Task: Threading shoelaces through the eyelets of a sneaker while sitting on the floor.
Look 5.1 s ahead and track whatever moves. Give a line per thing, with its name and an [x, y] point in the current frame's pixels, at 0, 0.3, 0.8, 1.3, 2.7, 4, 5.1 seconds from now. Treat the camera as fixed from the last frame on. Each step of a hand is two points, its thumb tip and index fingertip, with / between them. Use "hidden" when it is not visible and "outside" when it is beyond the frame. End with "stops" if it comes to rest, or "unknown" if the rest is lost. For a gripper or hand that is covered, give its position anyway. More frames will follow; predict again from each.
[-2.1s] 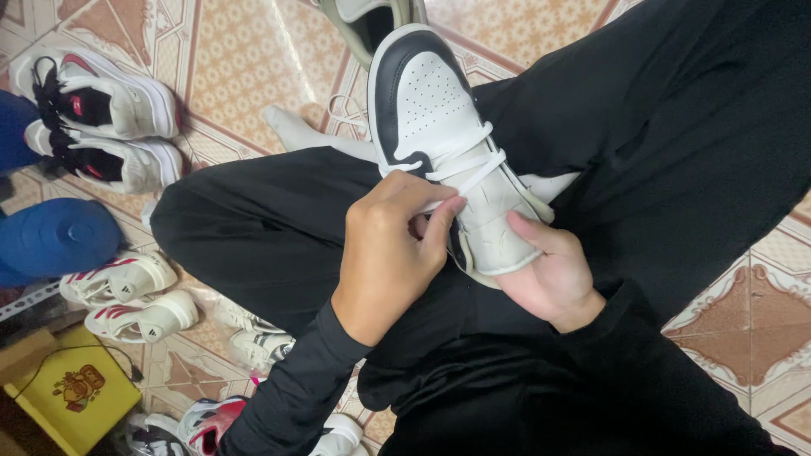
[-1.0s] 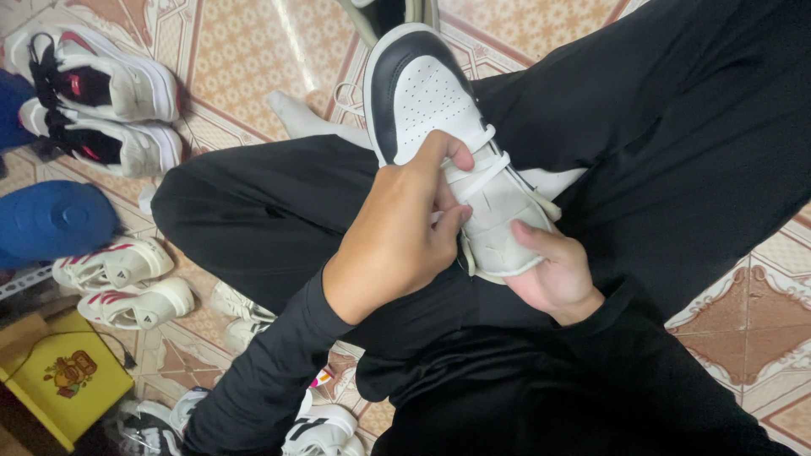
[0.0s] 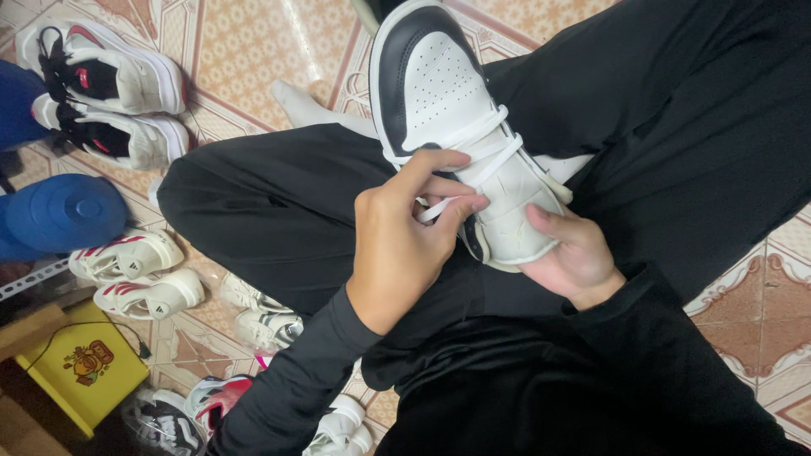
black and white sneaker: [466, 134] [471, 133] [462, 135] [451, 158] [445, 118] [451, 116] [453, 109]
white shoelace: [476, 175] [479, 174] [475, 178] [456, 208] [458, 125] [459, 132] [456, 118]
left hand: [486, 200]/[468, 172] [484, 199]/[464, 180] [461, 199]/[466, 203] [454, 225]/[453, 224] [449, 145]/[459, 145] [451, 158]/[461, 164] [449, 134]/[451, 138]
right hand: [529, 207]/[490, 164] [531, 203]/[490, 163] [532, 214]/[492, 171] [507, 259]/[480, 211] [484, 154]/[472, 138] [475, 164]/[474, 142] [487, 164]/[471, 136]

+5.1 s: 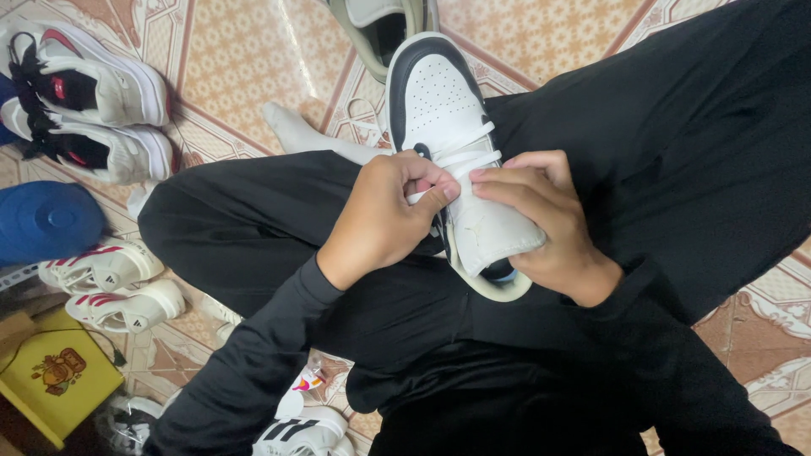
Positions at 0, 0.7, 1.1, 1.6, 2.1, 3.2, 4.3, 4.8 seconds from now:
black and white sneaker: [456, 162] [461, 163] [463, 162] [461, 170] [466, 177] [460, 192] [462, 213] [476, 213]
white shoelace: [459, 170] [461, 168] [469, 170] [464, 173] [485, 184] [503, 190] [510, 212] [549, 212]
left hand: [452, 186]/[453, 189] [458, 181]/[463, 184] [461, 186]/[465, 187] [461, 190]/[463, 193] [449, 206]/[455, 183] [429, 222]/[426, 198] [404, 218]/[397, 194] [460, 219]/[464, 196]
right hand: [487, 215]/[474, 193] [513, 220]/[481, 172] [495, 178]/[476, 178] [480, 191]/[473, 191] [580, 149]/[573, 155] outside unknown

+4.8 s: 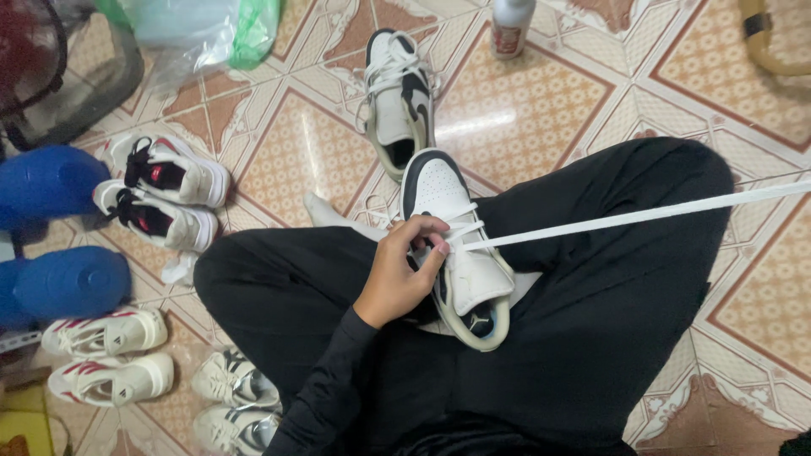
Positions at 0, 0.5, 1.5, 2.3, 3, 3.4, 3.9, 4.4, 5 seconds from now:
black and white sneaker: [459, 246] [413, 322] [448, 271] [447, 233] [445, 237] stops
white shoelace: [507, 239] [686, 240] [282, 423] [451, 232] [453, 232] [458, 230] [468, 244] [482, 240] [507, 236]
left hand: [447, 246]/[449, 227] [549, 276]/[562, 292] [145, 447]/[211, 402] [460, 255]/[462, 260] [467, 254]/[469, 263] [470, 248]/[472, 255] [462, 245]/[461, 257] [443, 236]/[434, 259] [470, 240]/[471, 250]

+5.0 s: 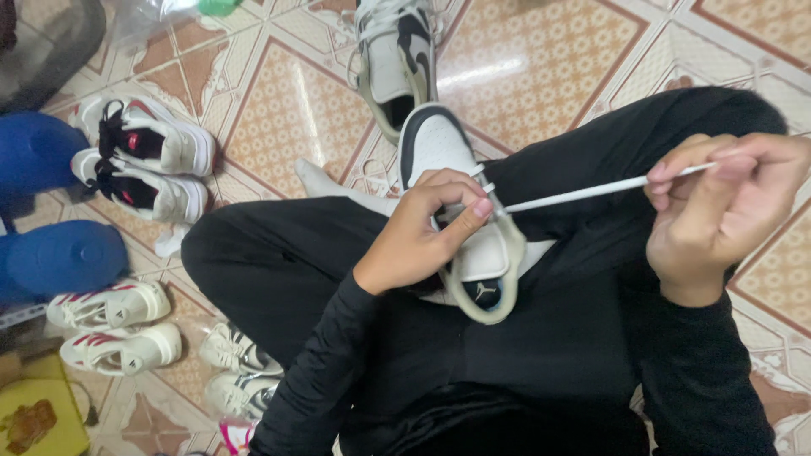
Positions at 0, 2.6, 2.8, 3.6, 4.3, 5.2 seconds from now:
black and white sneaker: [459, 210] [451, 234] [458, 236] [468, 266] [444, 252] [433, 211]
white shoelace: [532, 204] [552, 219] [605, 253] [397, 376] [507, 299] [444, 214]
left hand: [488, 209]/[488, 220] [519, 285]/[517, 252] [548, 242]/[565, 216] outside [451, 279]/[427, 234] [434, 269]/[425, 246]
right hand: [734, 152]/[728, 155] outside/[808, 288] outside [489, 268]/[477, 279] [736, 337]/[657, 314] [436, 247]/[446, 255]

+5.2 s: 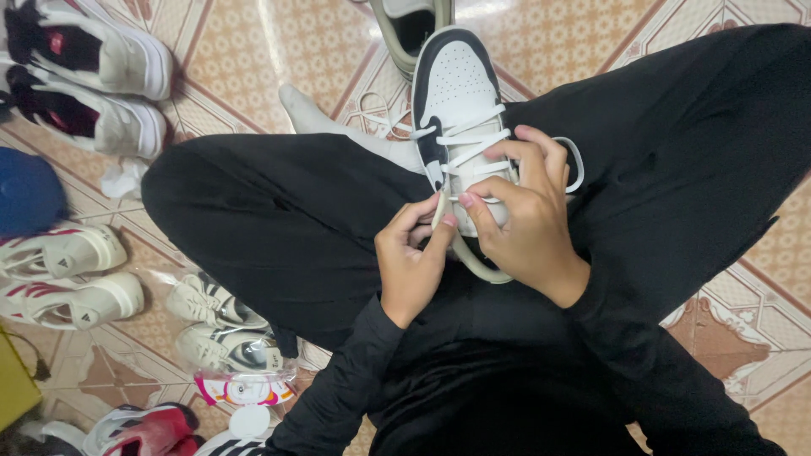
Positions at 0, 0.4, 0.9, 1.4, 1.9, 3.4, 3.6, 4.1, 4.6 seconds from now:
black and white sneaker: [466, 149] [472, 156] [469, 171] [461, 174] [491, 154] stops
white shoelace: [476, 155] [471, 155] [466, 159] [455, 197] [458, 195] [419, 295] [483, 321] [601, 240] [646, 167]
left hand: [453, 219]/[443, 193] [456, 219]/[442, 192] [441, 206]/[441, 191] [393, 205]/[399, 206] [318, 248]/[329, 250] [321, 388]/[337, 367] [472, 417]/[469, 373] [558, 246]/[562, 245] [643, 178]/[638, 190]
right hand: [464, 193]/[475, 203] [466, 188]/[474, 203] [455, 197]/[464, 204] [489, 190]/[506, 193] [534, 165]/[539, 178] [409, 258]/[417, 220] [446, 280]/[430, 234] [705, 259]/[612, 182] [579, 203]/[575, 168]

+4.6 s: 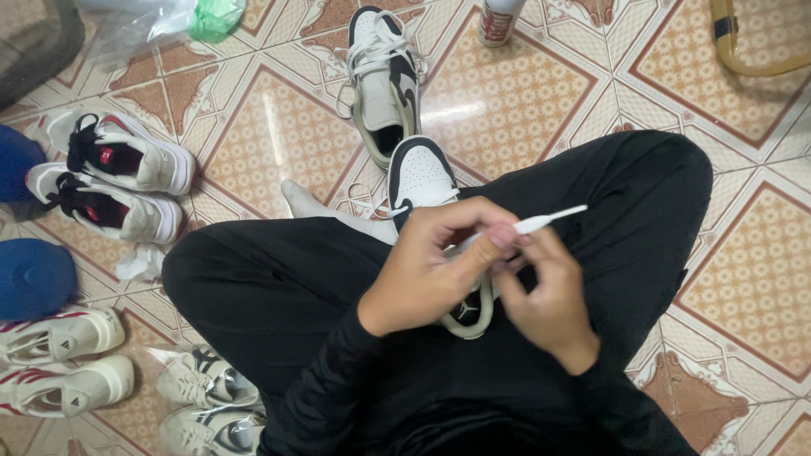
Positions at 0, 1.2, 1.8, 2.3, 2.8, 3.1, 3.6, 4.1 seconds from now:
black and white sneaker: [433, 203] [443, 229] [443, 228] [450, 226] [459, 222] [447, 228] stops
white shoelace: [520, 228] [464, 243] [461, 243] [474, 255] [489, 249] [498, 249] stops
left hand: [514, 234]/[522, 243] [482, 261]/[482, 259] [484, 262]/[483, 263] [478, 258]/[468, 264] [464, 250]/[452, 260] [445, 243]/[446, 256] [444, 259]/[446, 246] [447, 262]/[438, 254]
right hand: [511, 260]/[506, 234] [497, 262]/[489, 248] [504, 260]/[492, 252] [522, 251]/[515, 250] [578, 245]/[573, 251] [624, 241]/[619, 249] [628, 236]/[625, 242] [672, 234]/[674, 244]

